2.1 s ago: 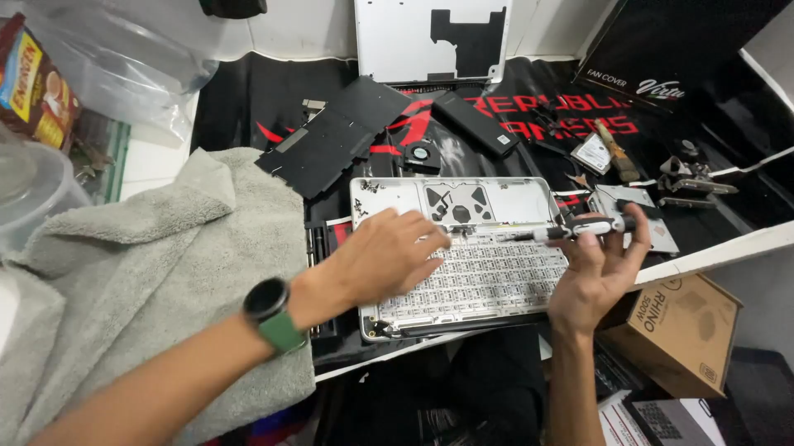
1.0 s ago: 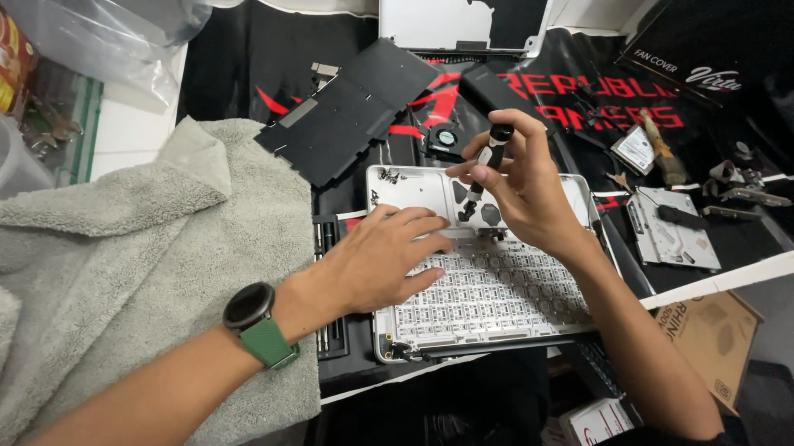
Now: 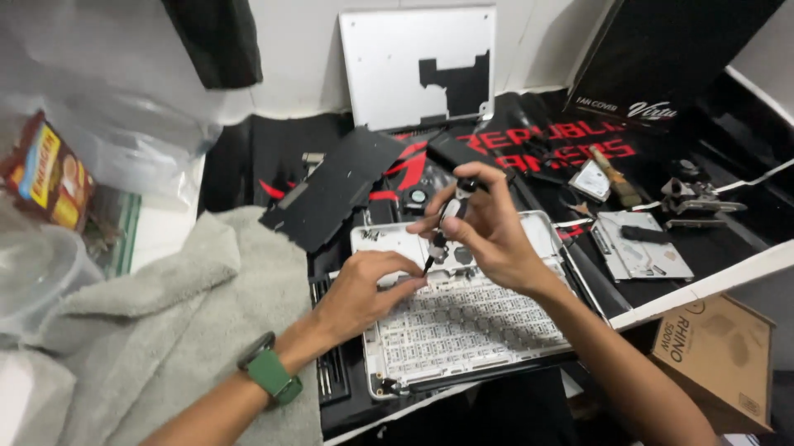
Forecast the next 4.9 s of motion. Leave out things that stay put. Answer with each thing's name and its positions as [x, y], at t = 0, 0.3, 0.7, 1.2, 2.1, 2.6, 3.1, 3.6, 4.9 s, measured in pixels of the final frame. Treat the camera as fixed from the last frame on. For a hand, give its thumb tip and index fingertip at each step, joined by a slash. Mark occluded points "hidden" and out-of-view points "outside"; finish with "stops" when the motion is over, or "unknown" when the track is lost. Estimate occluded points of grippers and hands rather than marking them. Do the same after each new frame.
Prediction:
black and white precision screwdriver: [447, 224] [488, 212] [576, 268] [615, 272] [564, 309] [545, 296] [540, 301] [544, 294] [540, 313]
left hand: [426, 285]/[426, 278] [424, 291]/[423, 286] [436, 295]/[435, 291] [492, 227]/[495, 222] [481, 346]/[472, 307] [475, 339]/[470, 306] [471, 339]/[469, 308] [471, 342]/[470, 309] [466, 353]/[468, 320]
right hand: [445, 220]/[455, 171] [486, 219]/[507, 162] [577, 270]/[621, 233] [632, 265]/[672, 239] [577, 303]/[601, 265] [561, 287]/[582, 251] [556, 288]/[582, 255] [557, 283]/[576, 260] [551, 302]/[576, 267]

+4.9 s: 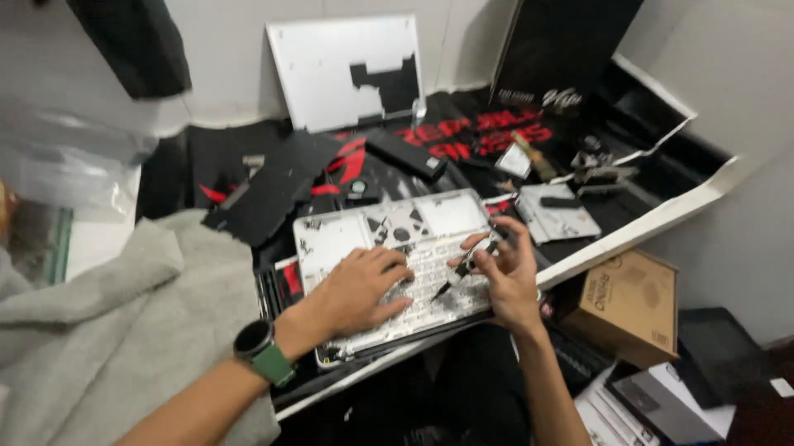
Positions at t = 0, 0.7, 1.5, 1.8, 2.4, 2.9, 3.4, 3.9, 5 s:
black and white precision screwdriver: [470, 261] [477, 245] [487, 259] [478, 251] [489, 257] [484, 254] [487, 258] [473, 265] [469, 264]
left hand: [408, 304]/[409, 277] [412, 290]/[413, 267] [425, 305]/[414, 269] [419, 308]/[414, 267] [419, 299]/[414, 268] [419, 300]/[415, 267] [419, 300]/[414, 269] [423, 300]/[416, 268] [475, 286]/[468, 284]
right hand: [477, 250]/[497, 218] [487, 233]/[508, 209] [488, 261]/[501, 210] [480, 253]/[484, 206] [490, 257]/[490, 209] [484, 256]/[483, 209] [479, 261]/[488, 229] [473, 271]/[458, 265] [476, 273]/[463, 265]

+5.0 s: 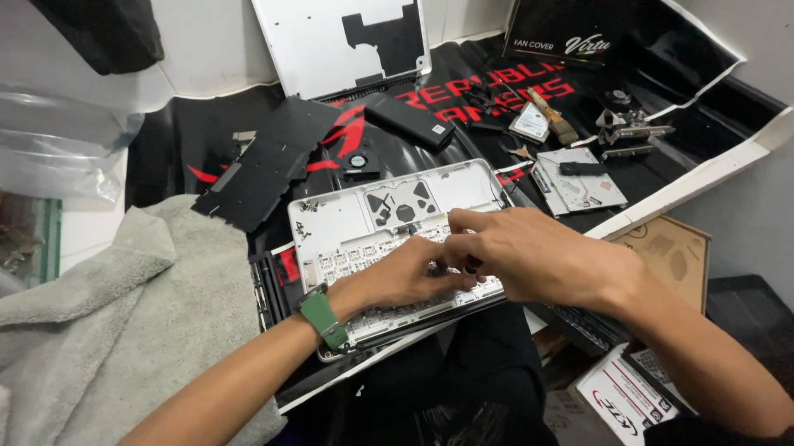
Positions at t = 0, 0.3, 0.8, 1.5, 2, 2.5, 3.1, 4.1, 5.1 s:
black and white precision screwdriver: [471, 261] [467, 247] [475, 250] [474, 244] [472, 245] [456, 226] [432, 201] [373, 160] [490, 237]
left hand: [478, 285]/[471, 282] [479, 287]/[466, 269] [476, 280]/[463, 279] [477, 285]/[471, 268] [477, 282]/[466, 262] [474, 258]/[468, 237] [459, 230]/[452, 217] [396, 182]/[385, 176] [461, 299]/[463, 251]
right hand: [479, 271]/[465, 262] [464, 260]/[462, 242] [485, 275]/[461, 240] [472, 259]/[469, 239] [479, 260]/[459, 238] [490, 246]/[478, 183] [461, 258]/[456, 254] [450, 169]/[445, 167] [483, 256]/[483, 185]

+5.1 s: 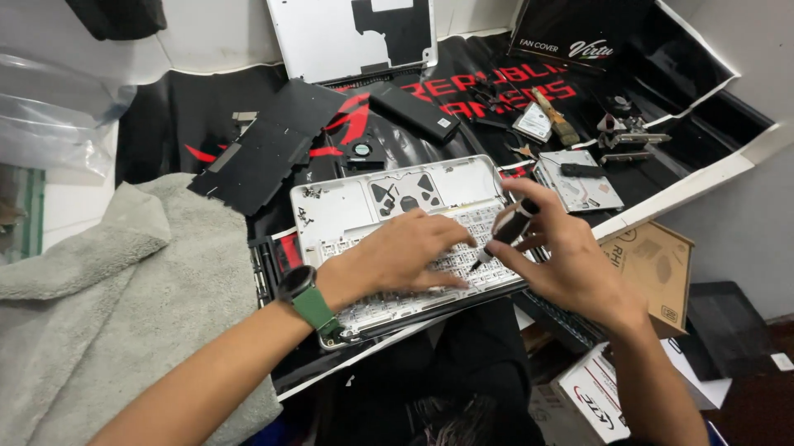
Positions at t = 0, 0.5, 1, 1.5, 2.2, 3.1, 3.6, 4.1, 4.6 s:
black and white precision screwdriver: [505, 233] [507, 249] [505, 250] [504, 269] [503, 258] [497, 247] [498, 257] [500, 253] [496, 236]
left hand: [469, 293]/[471, 246] [462, 308]/[466, 266] [461, 309]/[465, 266] [461, 307]/[465, 267] [463, 308]/[465, 267] [495, 280]/[480, 259] [489, 281]/[495, 260] [489, 282]/[490, 262] [496, 272]/[497, 252]
right hand: [495, 251]/[501, 180] [496, 265]/[501, 202] [496, 266]/[498, 202] [500, 288]/[503, 267] [492, 284]/[478, 241] [477, 271]/[485, 244] [512, 267]/[470, 244] [498, 269]/[476, 247] [523, 268]/[514, 189]

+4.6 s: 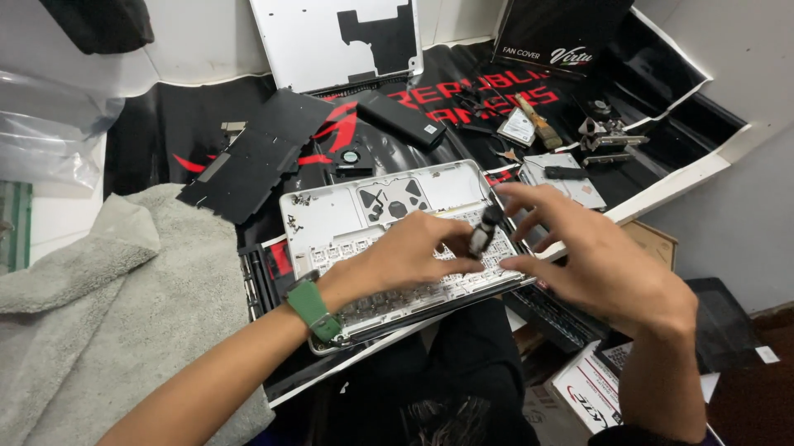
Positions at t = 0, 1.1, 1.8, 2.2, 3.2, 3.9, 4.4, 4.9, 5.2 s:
black and white precision screwdriver: [481, 238] [361, 128] [362, 133] [422, 183] [417, 159] [465, 191] [490, 202] [517, 213] [502, 251]
left hand: [483, 273]/[483, 253] [392, 142]/[386, 126] [396, 148]/[389, 131] [417, 206]/[417, 175] [443, 185]/[437, 163] [459, 229]/[450, 212] [379, 257]/[387, 242] [376, 252]/[380, 246] [410, 278]/[417, 261]
right hand: [508, 269]/[497, 191] [451, 179]/[446, 176] [444, 176]/[441, 171] [325, 308]/[237, 280] [295, 250]/[252, 249] [444, 199]/[457, 151] [472, 207]/[502, 160] [503, 215]/[541, 170] [484, 261]/[515, 209]

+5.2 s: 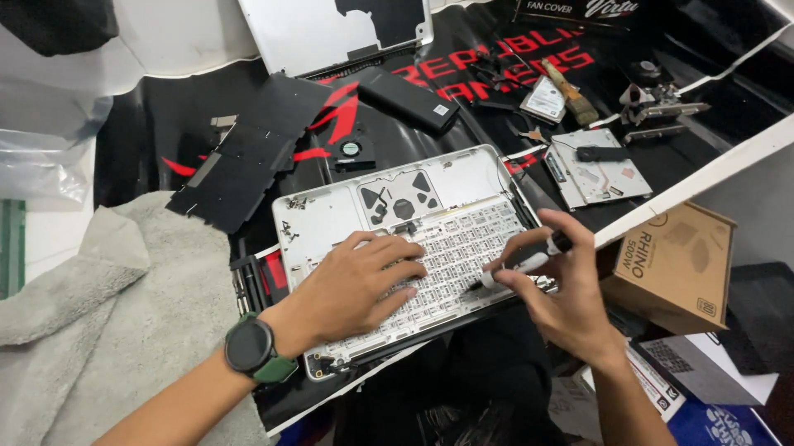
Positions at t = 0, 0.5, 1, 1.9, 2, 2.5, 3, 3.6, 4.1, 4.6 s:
black and white precision screwdriver: [521, 264] [567, 239] [478, 186] [470, 186] [470, 186] [470, 188] [439, 187] [417, 191] [435, 194] [440, 199]
left hand: [415, 295]/[423, 274] [417, 295]/[417, 251] [415, 297]/[413, 248] [414, 297]/[411, 248] [414, 297]/[411, 248] [414, 296]/[411, 248] [400, 300]/[400, 242] [402, 309]/[400, 254] [410, 300]/[412, 247] [417, 275]/[415, 242]
right hand: [501, 273]/[537, 215] [552, 238]/[607, 190] [459, 187]/[504, 139] [461, 189]/[496, 135] [462, 188]/[497, 135] [456, 194]/[485, 139] [416, 178]/[454, 165] [432, 207]/[408, 192] [419, 202]/[430, 176] [445, 208]/[433, 190]

